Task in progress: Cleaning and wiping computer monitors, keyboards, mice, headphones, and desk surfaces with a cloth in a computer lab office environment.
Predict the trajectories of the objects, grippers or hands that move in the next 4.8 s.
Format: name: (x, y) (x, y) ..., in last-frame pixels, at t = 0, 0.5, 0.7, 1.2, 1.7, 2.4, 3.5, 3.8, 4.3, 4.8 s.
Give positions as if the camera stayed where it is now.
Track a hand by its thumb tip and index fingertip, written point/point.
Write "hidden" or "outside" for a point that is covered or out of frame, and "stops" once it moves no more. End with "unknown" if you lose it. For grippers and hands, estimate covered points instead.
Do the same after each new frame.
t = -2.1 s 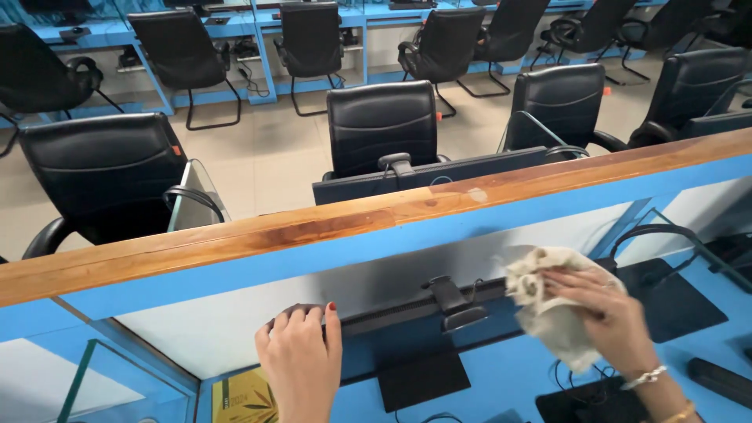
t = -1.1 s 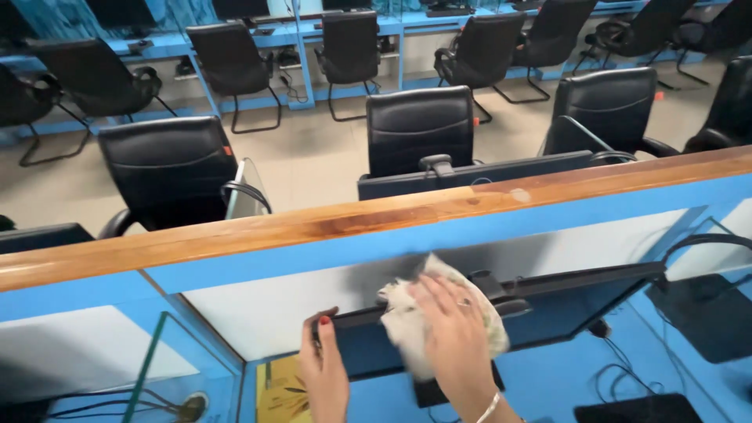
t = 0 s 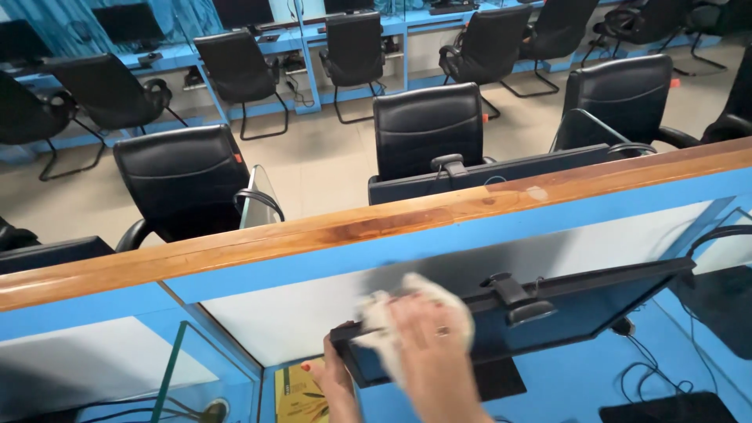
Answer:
off-white cleaning cloth: (411, 322) (478, 316) (559, 302) (470, 310) (403, 344) (595, 295) (439, 326) (478, 308) (633, 282) (515, 314)
left hand: (325, 341)/(338, 330) (313, 359)/(330, 333) (325, 352)/(330, 338) (308, 366)/(333, 346) (323, 363)/(329, 358) (329, 338)/(334, 336) (329, 349)/(326, 334) (329, 350)/(327, 336) (328, 352)/(320, 340) (496, 334)/(496, 296)
right hand: (400, 346)/(396, 303) (487, 339)/(449, 321) (590, 316)/(556, 290) (486, 310)/(457, 281) (432, 352)/(407, 353) (633, 295)/(601, 283) (481, 322)/(449, 332) (513, 307)/(478, 304) (677, 284)/(642, 271) (556, 341)/(536, 303)

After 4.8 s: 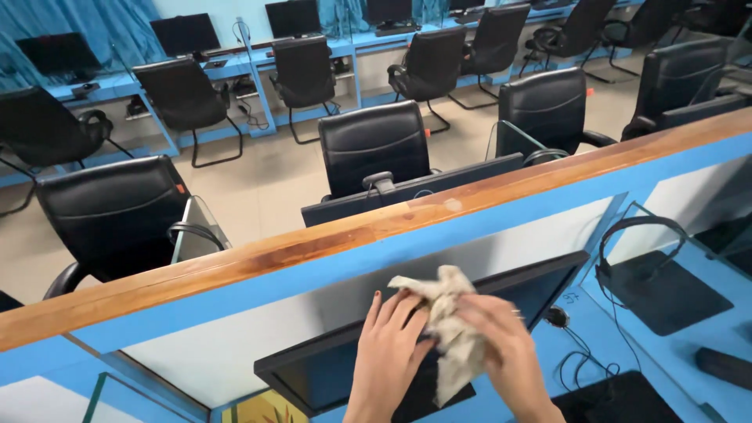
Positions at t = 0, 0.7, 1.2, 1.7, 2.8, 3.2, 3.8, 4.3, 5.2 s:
off-white cleaning cloth: (450, 323) (483, 333) hidden hidden outside (411, 404) (498, 372) (507, 358) (556, 274)
left hand: (432, 344)/(429, 307) (426, 337)/(433, 304) (399, 345)/(428, 302) (283, 365)/(261, 332) outside/(261, 374) (243, 391)/(255, 375) (297, 350)/(277, 348) (291, 349)/(273, 346) (288, 355)/(273, 351)
right hand: (489, 345)/(467, 310) (495, 333)/(492, 318) unknown

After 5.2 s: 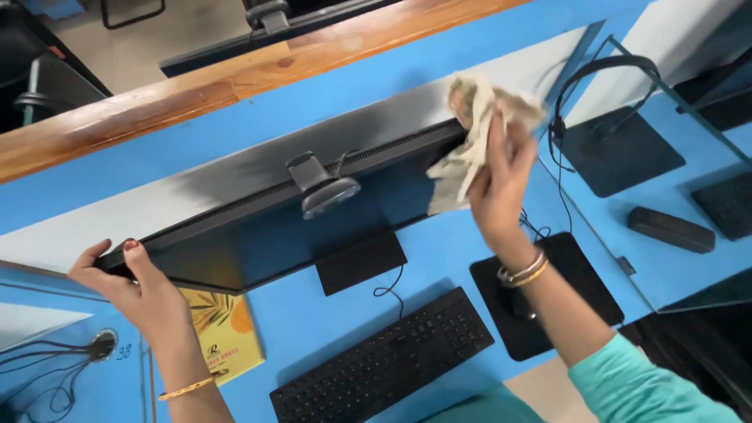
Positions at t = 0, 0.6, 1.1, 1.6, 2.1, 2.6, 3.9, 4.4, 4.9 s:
off-white cleaning cloth: (479, 135) (485, 144) (333, 212) (218, 257) (400, 225) (380, 248) (182, 306) (157, 317) (214, 291)
left hand: (131, 250)/(111, 248) (116, 252)/(95, 249) (117, 246)/(110, 247) (100, 266)/(111, 247) (118, 270)/(131, 255) (107, 272)/(121, 256) unknown
right hand: (496, 166)/(493, 117) (478, 169)/(490, 122) (314, 226)/(337, 195) (189, 304)/(179, 261) (389, 240)/(402, 215) (393, 242)/(401, 237) (164, 350)/(149, 329) (158, 359)/(137, 346) (201, 304)/(196, 280)

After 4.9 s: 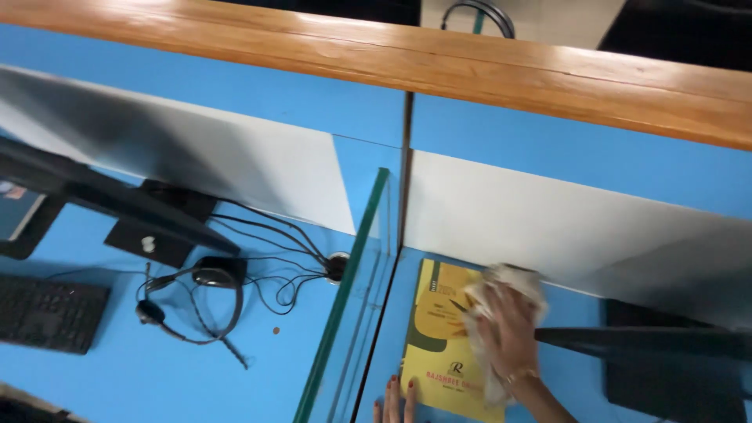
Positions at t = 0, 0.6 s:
off-white cleaning cloth: (505, 315) (419, 302)
right hand: (482, 318)/(486, 287) (411, 348)/(391, 322)

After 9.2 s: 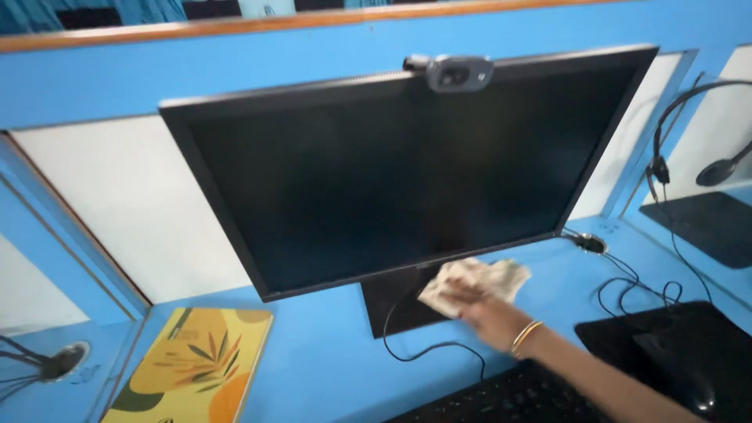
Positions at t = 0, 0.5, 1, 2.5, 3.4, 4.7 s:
off-white cleaning cloth: (474, 286) (377, 287) (377, 308) (471, 267) (399, 291) outside
black keyboard: (505, 402) (505, 402) (505, 402) (505, 402) (505, 402) outside
right hand: (459, 316)/(442, 306) (365, 304)/(354, 283) (368, 333)/(348, 326) (427, 264)/(432, 259) (342, 289)/(350, 287) outside

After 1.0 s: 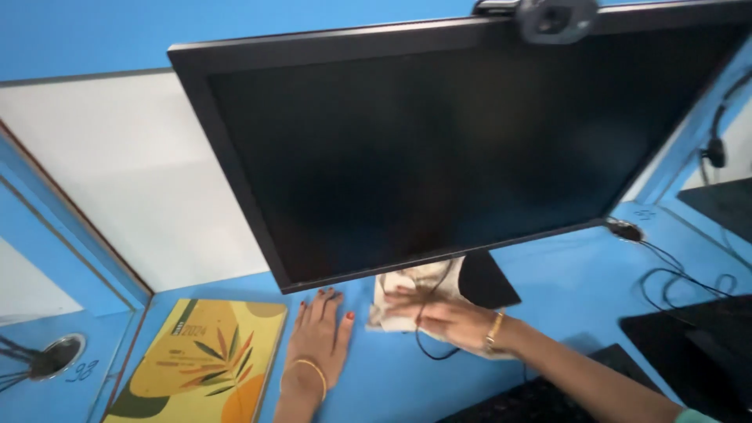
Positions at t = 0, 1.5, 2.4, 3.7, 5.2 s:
off-white cleaning cloth: (421, 300) (508, 257) (437, 281) outside outside
black keyboard: (550, 401) (550, 401) (550, 401) outside (673, 353)
yellow notebook with leaf print: (202, 367) (202, 367) (202, 367) (202, 367) (174, 359)
left hand: (351, 314)/(337, 295) (346, 307)/(333, 292) (345, 309)/(334, 293) outside (249, 410)/(218, 412)
right hand: (413, 326)/(387, 318) (462, 253)/(465, 248) (377, 277)/(383, 275) outside outside/(531, 369)

